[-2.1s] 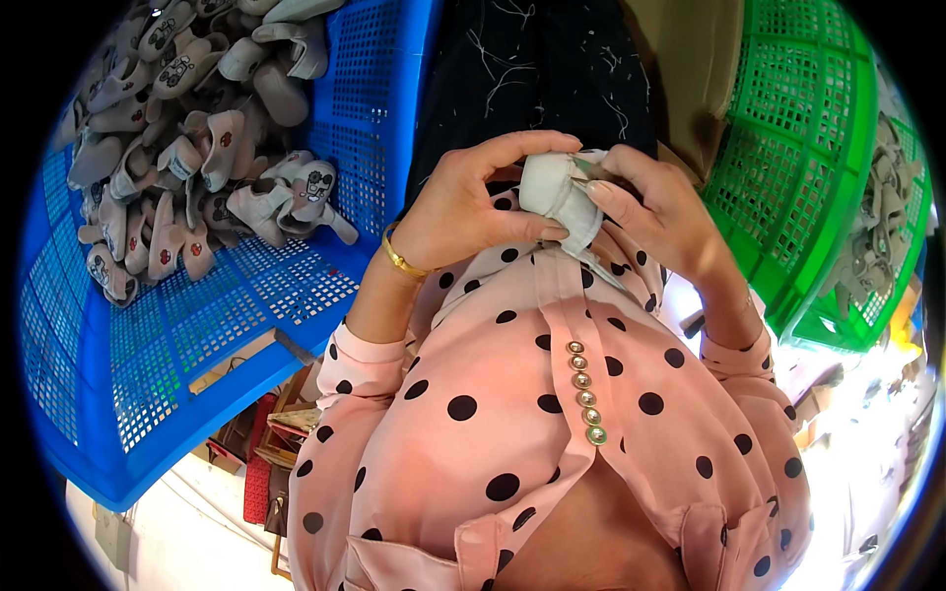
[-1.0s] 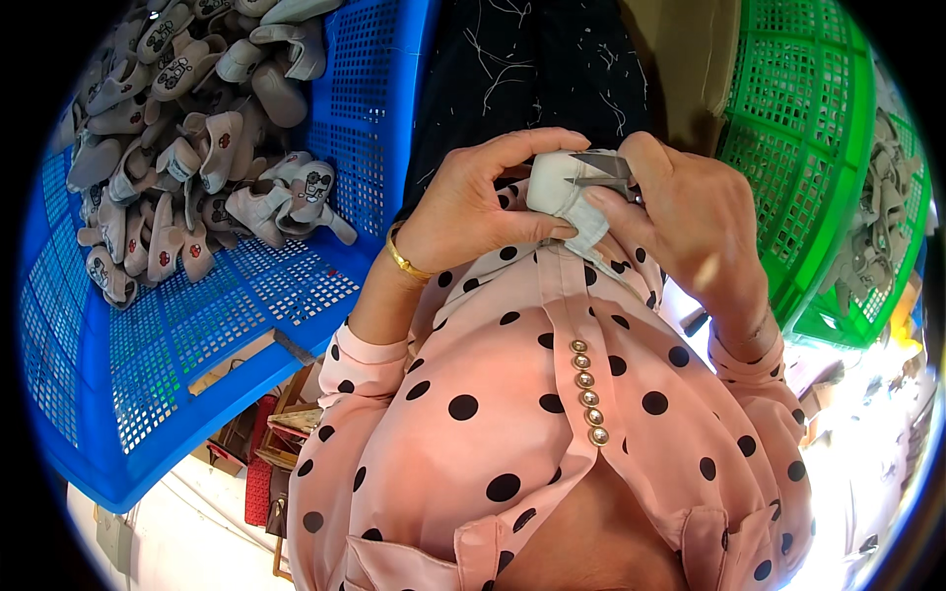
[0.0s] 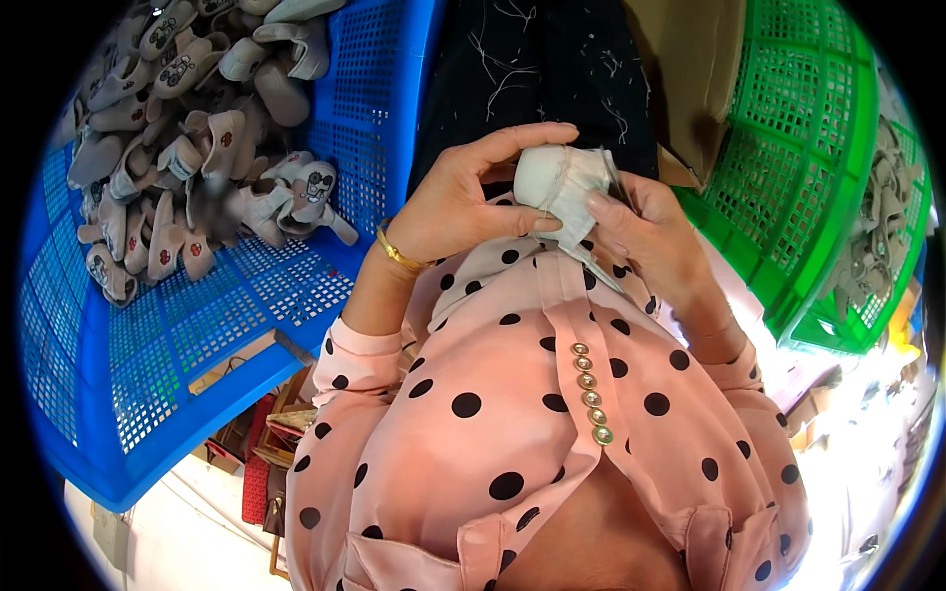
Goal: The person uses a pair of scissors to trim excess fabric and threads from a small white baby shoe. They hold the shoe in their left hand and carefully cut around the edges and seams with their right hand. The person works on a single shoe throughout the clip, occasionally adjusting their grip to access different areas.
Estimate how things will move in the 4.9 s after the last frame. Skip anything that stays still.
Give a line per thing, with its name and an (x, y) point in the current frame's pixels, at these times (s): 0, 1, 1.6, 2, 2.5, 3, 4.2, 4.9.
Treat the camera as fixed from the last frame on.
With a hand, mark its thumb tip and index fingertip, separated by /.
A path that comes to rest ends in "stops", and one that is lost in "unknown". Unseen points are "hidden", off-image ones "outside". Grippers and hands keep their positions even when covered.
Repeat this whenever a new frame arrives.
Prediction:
small white baby shoe: (566, 192) (563, 201) (567, 199) (569, 195) (585, 173) (588, 177) (582, 191) (588, 192)
small metal scissors: (616, 180) (598, 165) (605, 172) (595, 162) (612, 119) (611, 126) (632, 156) (634, 154)
left hand: (555, 230)/(566, 138) (545, 155)/(542, 154) (548, 154)/(548, 157) (547, 141)/(551, 150) (572, 193)/(553, 146) (569, 161)/(557, 154) (542, 137)/(546, 149) (561, 173)/(555, 171)
right hand: (589, 194)/(570, 204) (580, 180)/(626, 178) (588, 188)/(625, 183) (582, 178)/(623, 164) (584, 130)/(585, 122) (581, 133)/(574, 121) (589, 169)/(602, 142) (599, 166)/(608, 139)

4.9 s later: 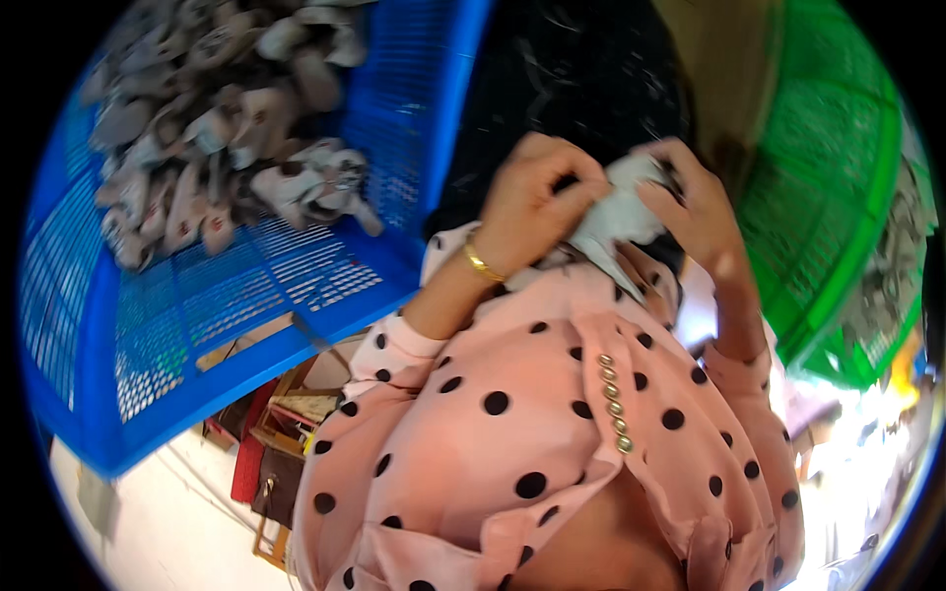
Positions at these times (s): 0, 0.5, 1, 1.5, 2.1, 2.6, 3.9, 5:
small white baby shoe: (621, 210) (624, 222) (613, 211) (624, 222) (635, 230) (629, 209) (611, 251) (603, 249)
small metal scissors: (668, 177) (674, 186) (676, 183) (671, 188) (673, 198) (695, 199) (690, 158) (651, 196)
left hand: (598, 189)/(592, 186) (607, 208)/(599, 205) (585, 177)/(581, 191) (632, 190)/(590, 204) (647, 165)/(619, 199) (609, 147)/(605, 171) (605, 216)/(593, 214) (601, 195)/(592, 211)
right hand: (634, 186)/(644, 160) (640, 189)/(646, 164) (638, 187)/(649, 166) (637, 192)/(651, 172) (665, 212)/(703, 217) (663, 205)/(695, 213) (657, 154)/(655, 180) (640, 211)/(679, 212)

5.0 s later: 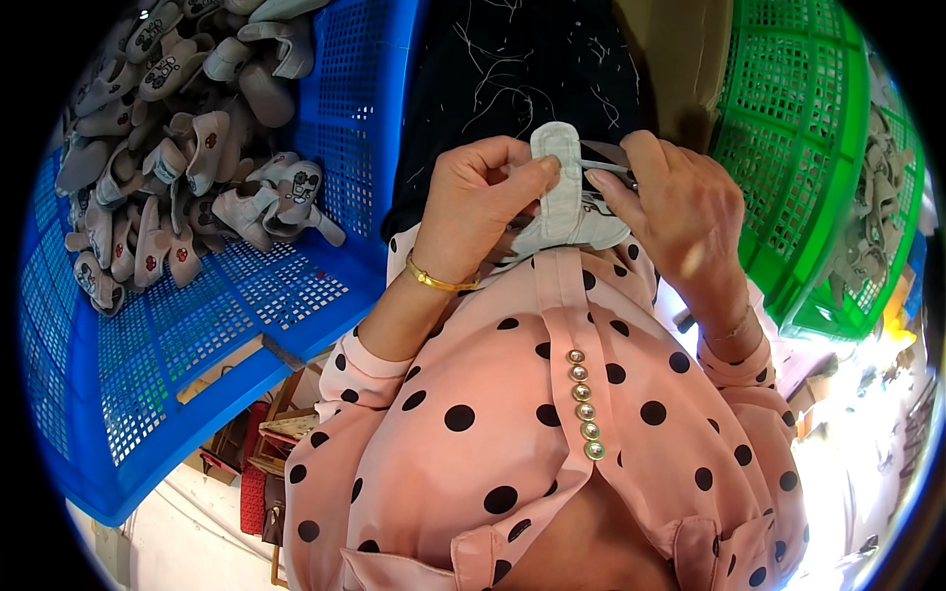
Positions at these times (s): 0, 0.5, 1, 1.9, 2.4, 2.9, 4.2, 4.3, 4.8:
small metal scissors: (609, 160) (689, 125) (605, 174) (612, 173) (602, 177) (610, 167) (612, 167) (612, 166) (601, 167)
left hand: (555, 165)/(547, 184) (550, 169)/(554, 179) (547, 168)/(550, 178) (549, 172)/(548, 192) (551, 180)/(559, 183) (546, 180)/(556, 184) (552, 176)/(561, 178) stops
right hand: (599, 176)/(642, 172) (687, 108)/(680, 151) (596, 189)/(648, 186) (610, 186)/(660, 191) (598, 197)/(651, 194) (604, 182)/(655, 182) (606, 183)/(658, 183) (605, 182)/(658, 184) (606, 183)/(650, 179)

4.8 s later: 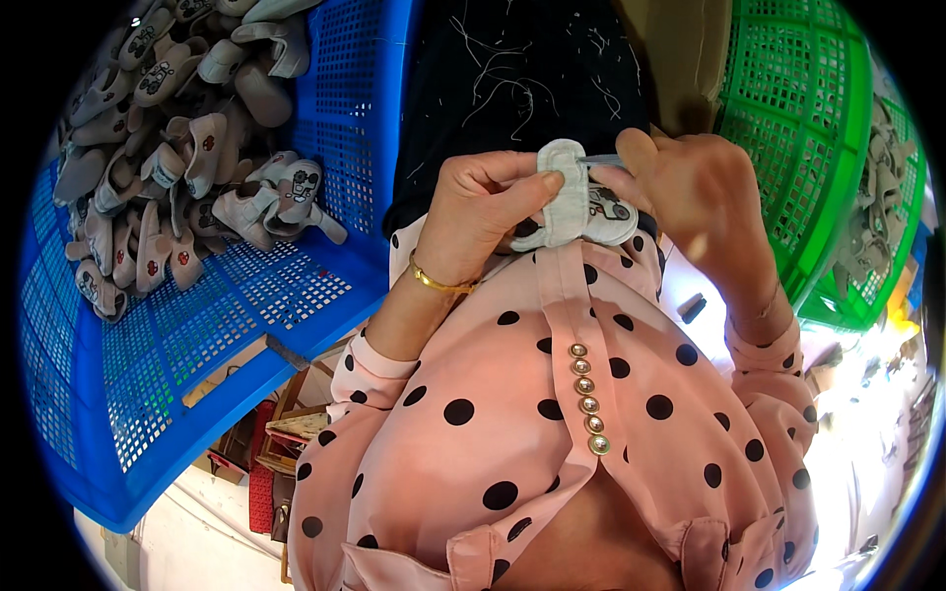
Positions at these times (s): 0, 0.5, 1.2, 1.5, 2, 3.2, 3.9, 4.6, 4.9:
small white baby shoe: (572, 219) (571, 215) (561, 211) (552, 211) stops
small metal scissors: (603, 160) (594, 130) (606, 147) (606, 184) (612, 165) (587, 153) (584, 155) (590, 166) (589, 164)
left hand: (557, 176)/(566, 166) (555, 176)/(561, 183) (541, 157)/(544, 176) (544, 158)/(540, 182) (524, 146)/(532, 169) (539, 154)/(522, 175) (535, 158)/(528, 170) (537, 158)/(530, 173) (541, 162)/(527, 181)
right hand: (608, 176)/(653, 171) (598, 147)/(616, 129) (580, 174)/(613, 148) (572, 192)/(585, 187) (595, 190)/(650, 176) (580, 166)/(630, 159) (578, 169)/(618, 162) (586, 181)/(636, 176) (585, 179)/(634, 176)

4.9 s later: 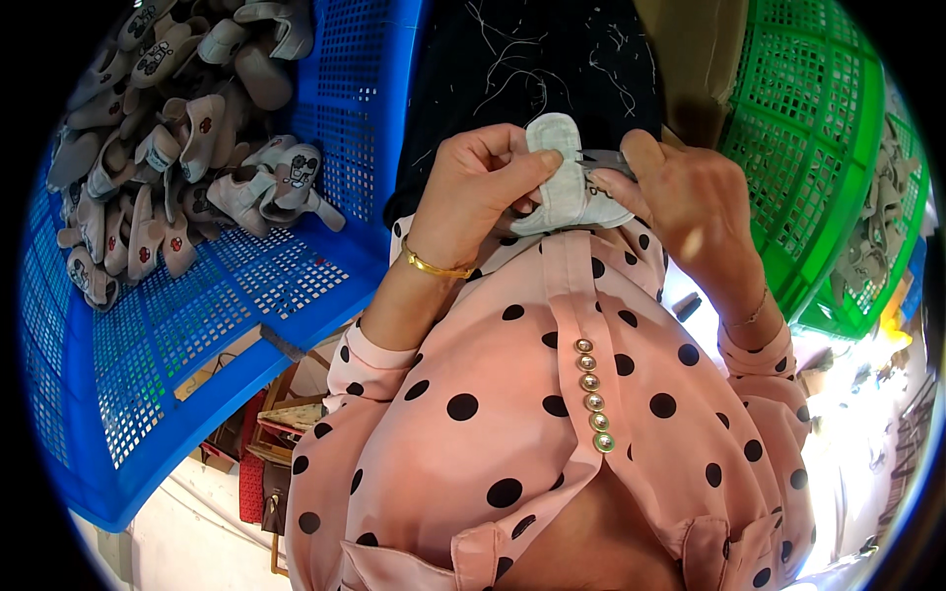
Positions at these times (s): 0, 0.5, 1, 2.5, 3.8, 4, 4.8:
small white baby shoe: (568, 202) (568, 202) (571, 201) (558, 171) (565, 181) (561, 183) (538, 54)
small metal scissors: (606, 161) (598, 160) (639, 86) (564, 140) (692, 74) (624, 102) (679, 136)
left hand: (557, 156)/(542, 175) (555, 157)/(545, 173) (558, 159)/(547, 181) (532, 140)/(523, 138) (544, 143)/(549, 115) (539, 145)/(545, 114) (566, 142)/(578, 92)
right hand: (601, 176)/(651, 176) (599, 173)/(649, 176) (626, 116)/(650, 95) (563, 156)/(613, 151) (639, 59)/(639, 80) (582, 104)/(597, 93) (618, 117)/(631, 100)

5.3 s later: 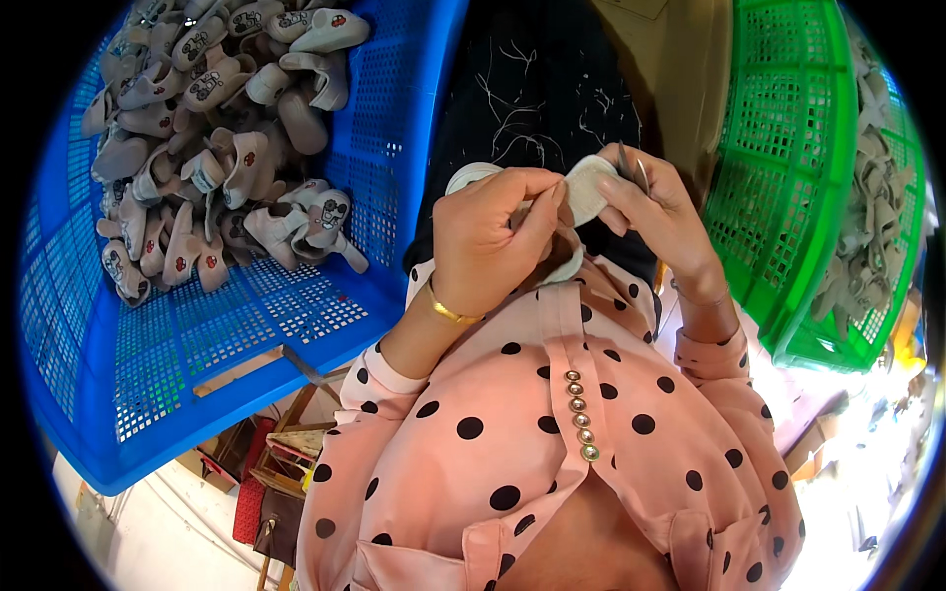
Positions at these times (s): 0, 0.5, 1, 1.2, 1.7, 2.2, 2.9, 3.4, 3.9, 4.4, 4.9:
small white baby shoe: (562, 219) (566, 210) (564, 209) (564, 208) (549, 213) (544, 231) (544, 240) (548, 245) (547, 249) stops
small metal scissors: (633, 168) (614, 180) (585, 158) (585, 152) (628, 143) (591, 179) (574, 180) (573, 187) (578, 192) (562, 194) (650, 134)
left hand: (560, 193)/(555, 185) (554, 154)/(557, 154) (550, 150)/(557, 151) (544, 147)/(550, 148) (551, 150)/(539, 129) (527, 163)/(533, 178) (525, 170)/(532, 188) (527, 176)/(534, 191) (529, 181)/(540, 197) (530, 185)/(537, 198) (534, 189)/(538, 211)
right hand: (596, 173)/(590, 194) (587, 186)/(635, 181) (579, 170)/(622, 170) (583, 163)/(621, 161) (597, 145)/(596, 160) (574, 196)/(628, 190) (562, 192)/(612, 194) (571, 197)/(606, 210) (567, 207)/(617, 211) (562, 197)/(597, 211) (606, 149)/(622, 138)

